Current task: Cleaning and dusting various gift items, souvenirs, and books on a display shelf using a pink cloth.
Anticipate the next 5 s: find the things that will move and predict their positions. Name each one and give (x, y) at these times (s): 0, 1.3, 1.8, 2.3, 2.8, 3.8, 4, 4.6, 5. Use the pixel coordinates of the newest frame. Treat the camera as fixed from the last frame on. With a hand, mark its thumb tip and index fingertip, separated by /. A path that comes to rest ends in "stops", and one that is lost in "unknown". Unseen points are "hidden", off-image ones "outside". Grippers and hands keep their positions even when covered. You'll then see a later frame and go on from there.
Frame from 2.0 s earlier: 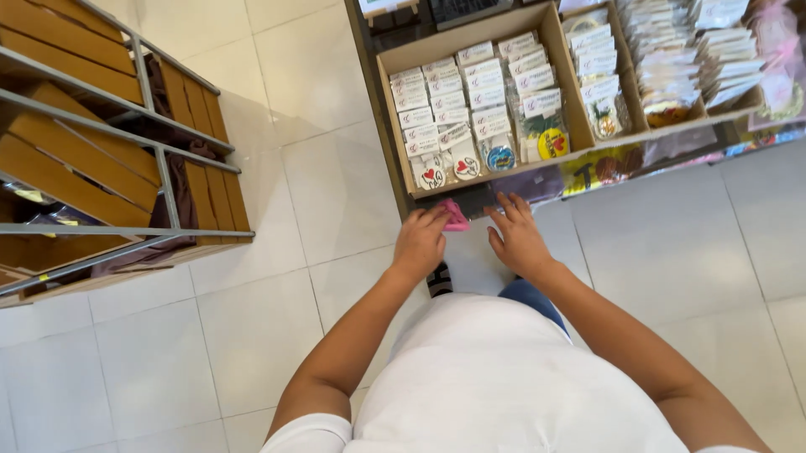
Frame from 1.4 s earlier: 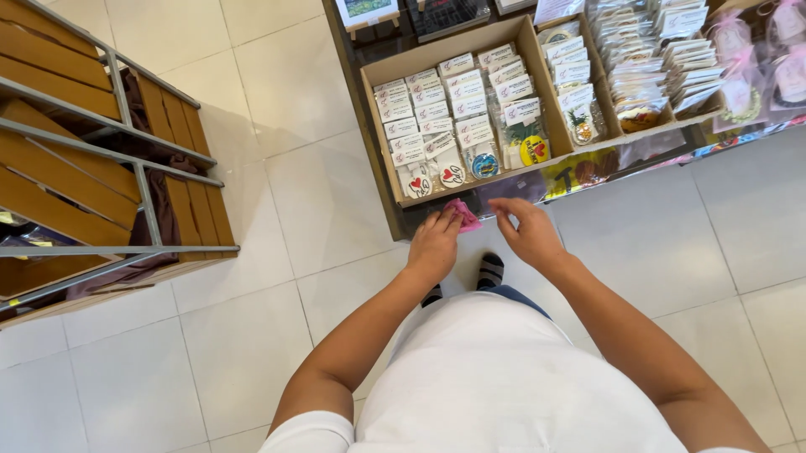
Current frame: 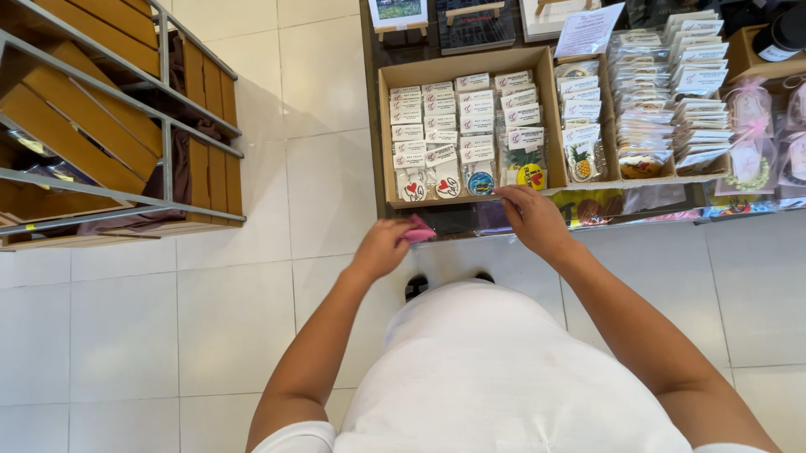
pink cloth: (418, 230) (349, 184) (358, 61) (355, 87) (356, 171) (401, 214) (429, 214) (503, 218) (572, 223)
left hand: (404, 239)/(416, 224) (343, 187)/(347, 176) (356, 75)/(357, 59) (358, 106)/(363, 90) (355, 196)/(362, 173) (392, 234)/(403, 215) (419, 237)/(432, 218) (536, 238)/(550, 236) (565, 229)/(567, 210)
right hand: (504, 204)/(496, 193) (394, 224)/(388, 209) (396, 227)/(391, 203) (392, 228)/(388, 202) (390, 226)/(385, 202) (418, 231)/(410, 214) (439, 234)/(434, 217) (534, 263)/(531, 236) (572, 241)/(558, 231)

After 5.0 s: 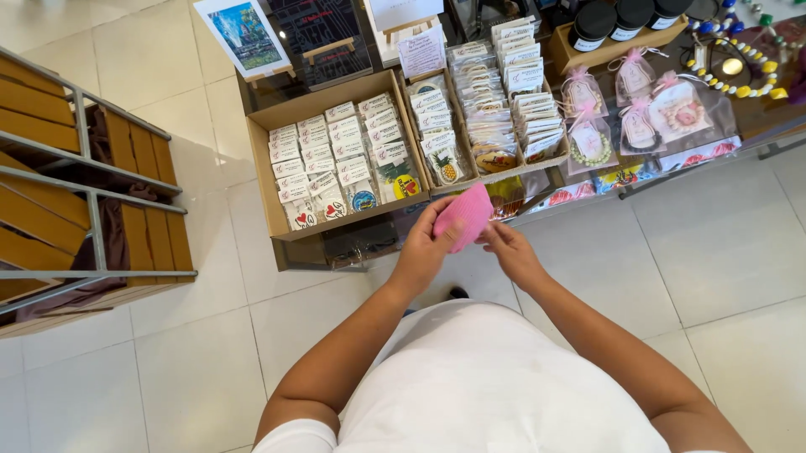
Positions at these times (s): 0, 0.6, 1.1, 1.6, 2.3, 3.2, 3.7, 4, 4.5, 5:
pink cloth: (463, 216) (453, 217) (407, 201) (303, 206) (278, 146) (275, 130) (287, 137) (283, 140) (325, 156) (292, 144)
black book with red title: (315, 20) (315, 20) (315, 20) (315, 20) (315, 20) outside outside outside (341, 119) (345, 151)
left hand: (456, 224)/(459, 206) (441, 227)/(437, 213) (406, 219)/(391, 179) (288, 219)/(311, 197) (249, 143)/(277, 135) (266, 135)/(281, 123) (277, 140)/(293, 129) (271, 141)/(285, 133) (301, 173)/(309, 139) (286, 171)/(286, 133)
right hand: (483, 235)/(472, 228) (471, 218)/(458, 206) (419, 211)/(417, 202) (317, 213)/(312, 207) (302, 141)/(307, 134) outside outside outside (374, 145)/(377, 124) (372, 179)/(376, 155)

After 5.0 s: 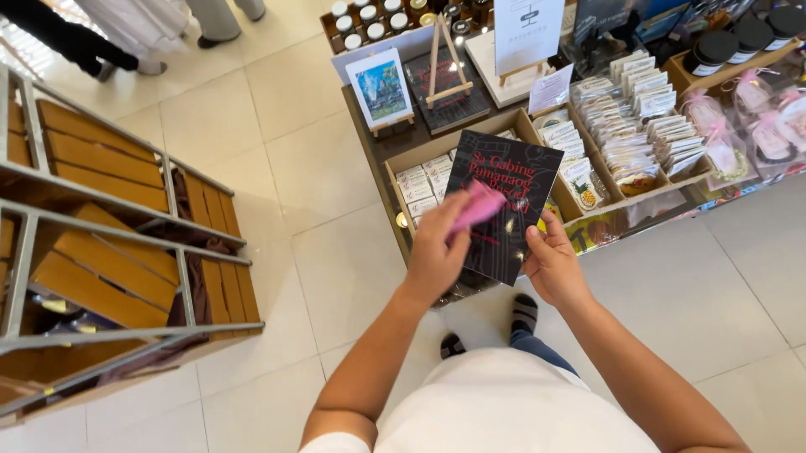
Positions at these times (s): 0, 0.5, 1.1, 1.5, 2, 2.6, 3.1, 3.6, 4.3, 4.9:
pink cloth: (477, 206) (510, 144) (661, 126) (671, 128) (646, 91) (600, 112) (591, 119) (644, 95) (580, 129) (532, 155)
black book with red title: (501, 204) (541, 190) (586, 166) (615, 135) (642, 122) (647, 126) (633, 152) (687, 148) (631, 136) (574, 85)
left hand: (468, 233)/(474, 196) (516, 173)/(511, 132) (632, 160)/(658, 124) (644, 169)/(675, 130) (625, 137)/(650, 95) (598, 139)/(591, 102) (596, 142)/(584, 116) (638, 133)/(642, 93) (663, 179)/(667, 140) (531, 140)/(516, 138)
right hand: (532, 230)/(530, 205) (580, 205)/(570, 181) (630, 178)/(620, 156) (662, 153)/(651, 132) (688, 136)/(680, 117) (694, 135)/(684, 118) (680, 148)/(662, 134) (674, 158)/(650, 174) (655, 141)/(634, 142) (621, 93)/(619, 79)

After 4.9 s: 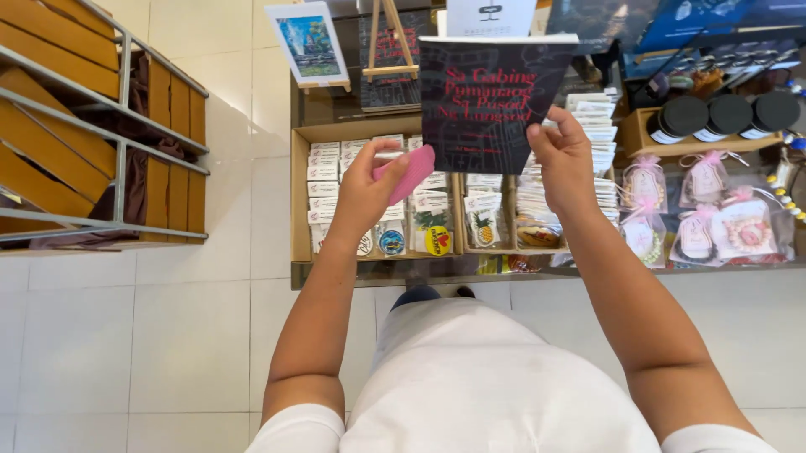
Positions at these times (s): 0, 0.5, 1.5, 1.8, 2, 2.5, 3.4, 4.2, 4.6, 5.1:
pink cloth: (409, 172) (349, 80) (348, 67) (352, 68) (353, 68) (364, 97) (454, 76) (476, 49) (477, 42) (467, 44)
black book with red title: (489, 104) (381, 19) (376, 12) (378, 10) stops
white book titled Password: (490, 15) (490, 15) (490, 15) (490, 15) (490, 15) (490, 15) (490, 15) outside outside (579, 12)
left hand: (405, 157)/(403, 147) (341, 63)/(332, 44) (343, 54)/(342, 42) (346, 54)/(345, 45) (346, 55)/(333, 35) (357, 90)/(350, 68) (443, 63)/(448, 57) (475, 29)/(446, 13) (478, 23)/(444, 10) (457, 26)/(463, 25)
right hand: (532, 129)/(536, 112) (424, 38)/(425, 22) (416, 30)/(420, 12) (416, 32)/(422, 3) (414, 35)/(419, 3) (419, 60)/(429, 35) (531, 35)/(547, 16) (522, 35)/(534, 2) (529, 17)/outside (640, 11)/(639, 11)

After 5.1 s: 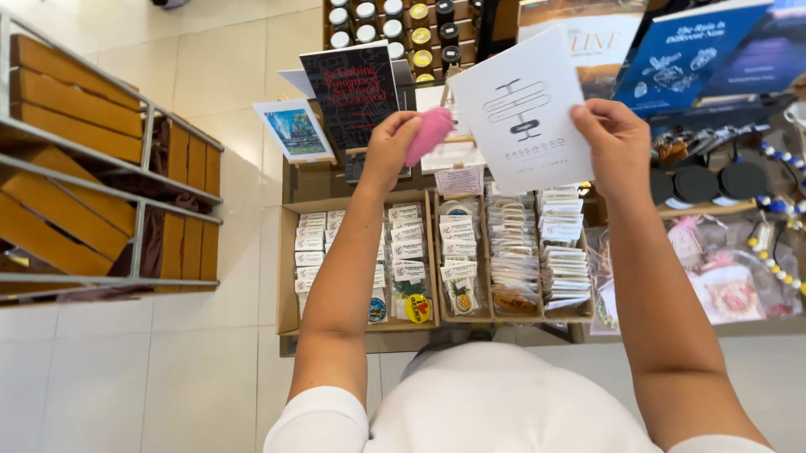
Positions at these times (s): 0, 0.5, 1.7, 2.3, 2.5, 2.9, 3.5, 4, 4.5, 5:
pink cloth: (429, 132) (442, 143) (465, 191) (608, 259) (610, 218) (623, 195) (656, 287) (571, 258) (505, 236) (424, 136)
white book titled Password: (521, 113) (577, 123) (527, 191) (598, 242) (634, 261) (666, 272) (667, 240) (589, 261) (596, 157) (491, 87)
left hand: (418, 119)/(426, 116) (433, 122)/(426, 110) (453, 222)/(466, 188) (570, 292)/(602, 263) (595, 261)/(608, 224) (618, 233)/(616, 197) (623, 313)/(652, 297) (560, 225)/(564, 200) (494, 233)/(509, 219) (414, 121)/(411, 122)
right hand: (578, 110)/(578, 109) (615, 169)/(609, 169) (551, 214)/(551, 188) (627, 257)/(612, 227) (662, 270)/(638, 241) (690, 276)/(659, 251) (696, 245)/(678, 230) (604, 244)/(580, 237) (629, 187)/(624, 180) (531, 106)/(526, 99)

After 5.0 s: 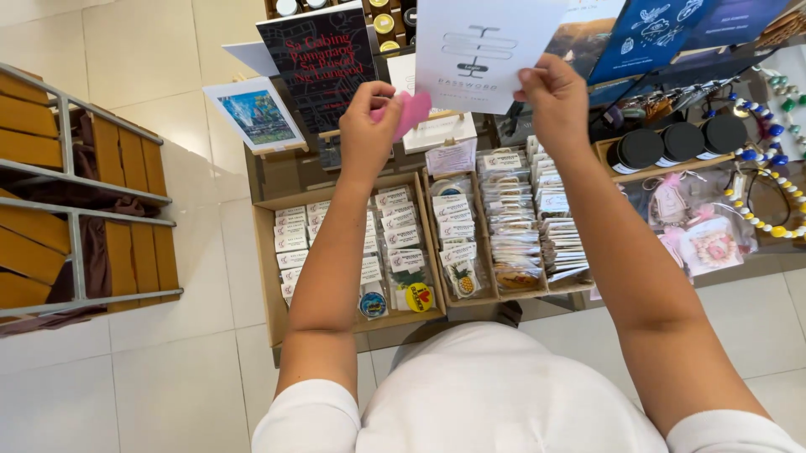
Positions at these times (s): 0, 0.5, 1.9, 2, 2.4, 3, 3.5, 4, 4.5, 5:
pink cloth: (409, 111) (413, 117) (417, 119) (418, 120) (417, 116) (417, 130) (486, 171) (686, 318) (714, 340) (633, 260)
white book titled Password: (484, 50) (449, 64) (442, 56) (442, 55) (442, 50) (444, 48) (436, 67) stops
left hand: (397, 94)/(393, 95) (407, 104)/(404, 86) (410, 104)/(392, 77) (410, 104)/(390, 76) (411, 101)/(391, 72) (415, 117)/(396, 84) (477, 167)/(470, 140) (681, 320)/(697, 304) (740, 373)/(736, 331) (656, 257)/(642, 244)
right hand: (523, 71)/(518, 63) (489, 70)/(484, 61) (479, 71)/(484, 43) (480, 72)/(487, 44) (481, 73)/(489, 46) (482, 87)/(493, 58) (522, 187)/(508, 163) (681, 314)/(669, 291) (689, 340)/(679, 316) (658, 253)/(645, 253)

